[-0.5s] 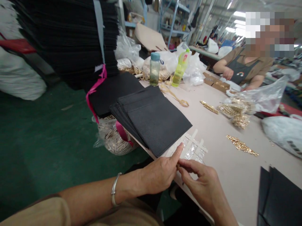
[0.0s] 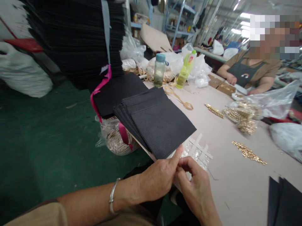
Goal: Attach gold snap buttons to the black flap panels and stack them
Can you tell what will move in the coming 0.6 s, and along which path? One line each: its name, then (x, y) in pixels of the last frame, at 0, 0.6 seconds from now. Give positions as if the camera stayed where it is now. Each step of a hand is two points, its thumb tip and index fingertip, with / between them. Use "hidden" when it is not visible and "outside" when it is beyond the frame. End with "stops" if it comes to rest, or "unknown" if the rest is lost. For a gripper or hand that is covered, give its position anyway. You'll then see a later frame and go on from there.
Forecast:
black flap panel: (163, 125) (165, 132)
left hand: (174, 173)/(181, 146) (146, 152)/(145, 149)
right hand: (179, 167)/(174, 166) (170, 135)/(166, 137)

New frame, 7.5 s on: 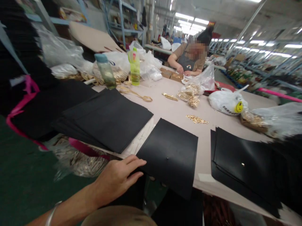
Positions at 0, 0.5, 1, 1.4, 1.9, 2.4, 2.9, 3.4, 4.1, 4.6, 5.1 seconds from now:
black flap panel: (171, 154) (168, 151) (170, 144) (170, 143) (170, 143) (168, 144) (166, 145) (165, 142) (170, 144) (230, 153) (247, 162)
gold snap button: hidden hidden hidden hidden hidden (174, 147) (167, 151) (168, 151) (169, 150) (226, 159) (248, 166)
left hand: (138, 172)/(146, 164) (156, 180)/(170, 162) (160, 173)/(172, 154) (159, 176)/(171, 153) (164, 173)/(171, 154) (165, 174)/(169, 158) (165, 174)/(168, 160) (166, 175)/(167, 160) (163, 165)/(166, 162) (166, 174)/(171, 173) (191, 177)/(191, 176)

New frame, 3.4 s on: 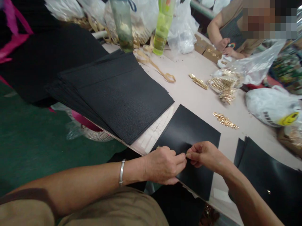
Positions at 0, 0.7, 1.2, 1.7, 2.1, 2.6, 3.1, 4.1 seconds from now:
black flap panel: (188, 146) (189, 145) (256, 173) (281, 194) (282, 193) (281, 191) (260, 182) (260, 182)
black flap panel: (127, 97) (127, 97) (127, 97) (127, 97) (127, 97) (127, 97) (127, 97) (124, 106)
gold snap button: (186, 155) (187, 152) (248, 178) (281, 199) (280, 198) (278, 198) (274, 209) (274, 209)
handful of gold snap studs: hidden hidden hidden (197, 184) (197, 182) (198, 184) (192, 178) (94, 151)
left hand: (178, 181)/(183, 164) (176, 168)/(181, 165) (183, 186)/(188, 185) (214, 200)/(211, 194) (214, 198)/(210, 193) (213, 202)/(210, 194) (198, 188)/(204, 155) (104, 147)/(113, 141)
right hand: (187, 155)/(188, 157) (213, 155)/(217, 148) outside (250, 189)/(251, 176) (251, 196)/(245, 170) (261, 199)/(249, 174) (249, 220)/(247, 201) (131, 108)/(129, 109)

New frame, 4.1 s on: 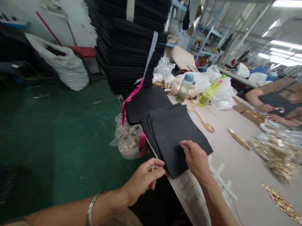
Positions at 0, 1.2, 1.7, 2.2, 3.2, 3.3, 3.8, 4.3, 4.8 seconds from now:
black flap panel: (179, 141) (187, 180) (200, 184) (237, 212) (233, 208) (232, 207) (228, 203) (225, 198) (226, 200)
gold snap button: hidden hidden hidden hidden outside outside (220, 211) stops
left hand: (164, 169)/(164, 166) (177, 184)/(176, 194) unknown
right hand: (184, 145)/(181, 144) (183, 179)/(182, 180) (198, 183)/(205, 180) (262, 219)/(253, 204) outside unknown

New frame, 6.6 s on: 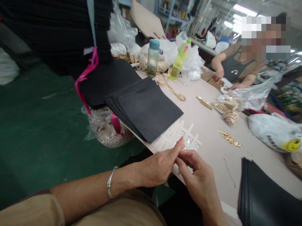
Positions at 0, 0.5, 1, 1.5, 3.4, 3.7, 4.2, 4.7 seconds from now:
black flap panel: (152, 111) (152, 111) (152, 111) (149, 139) (199, 159) (198, 155) (196, 153) (197, 155)
handful of gold snap studs: (166, 152) (150, 144) (134, 136) hidden hidden hidden hidden hidden
left hand: (176, 167)/(182, 138) (164, 160)/(170, 136) (139, 135)/(144, 123) (136, 139)/(139, 142) (180, 174)/(196, 163) (181, 180)/(195, 164) (187, 184)/(195, 164) (185, 185)/(196, 165)
right hand: (178, 159)/(176, 155) (165, 152)/(163, 148) (156, 125)/(154, 125) (155, 138)/(152, 143) (225, 151)/(220, 148) (227, 135)/(223, 132) (220, 129)/(218, 130) (220, 129)/(219, 128)

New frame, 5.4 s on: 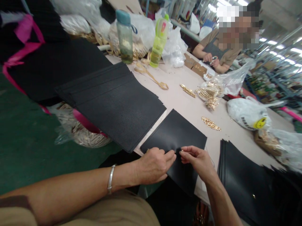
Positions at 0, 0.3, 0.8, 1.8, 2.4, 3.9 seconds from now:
black flap panel: (176, 148) (175, 147) (173, 143) (186, 154) (268, 199) (268, 199)
black flap panel: (125, 108) (125, 108) (125, 108) (125, 108) (125, 108) (126, 143)
left hand: (167, 175)/(176, 157) (167, 175)/(175, 158) (168, 173)/(176, 158) (170, 171)/(182, 164) (162, 168)/(168, 137) (109, 155)/(119, 143)
right hand: (181, 152)/(181, 150) (176, 154)/(175, 154) (175, 153)/(176, 154) (203, 155)/(205, 148) unknown

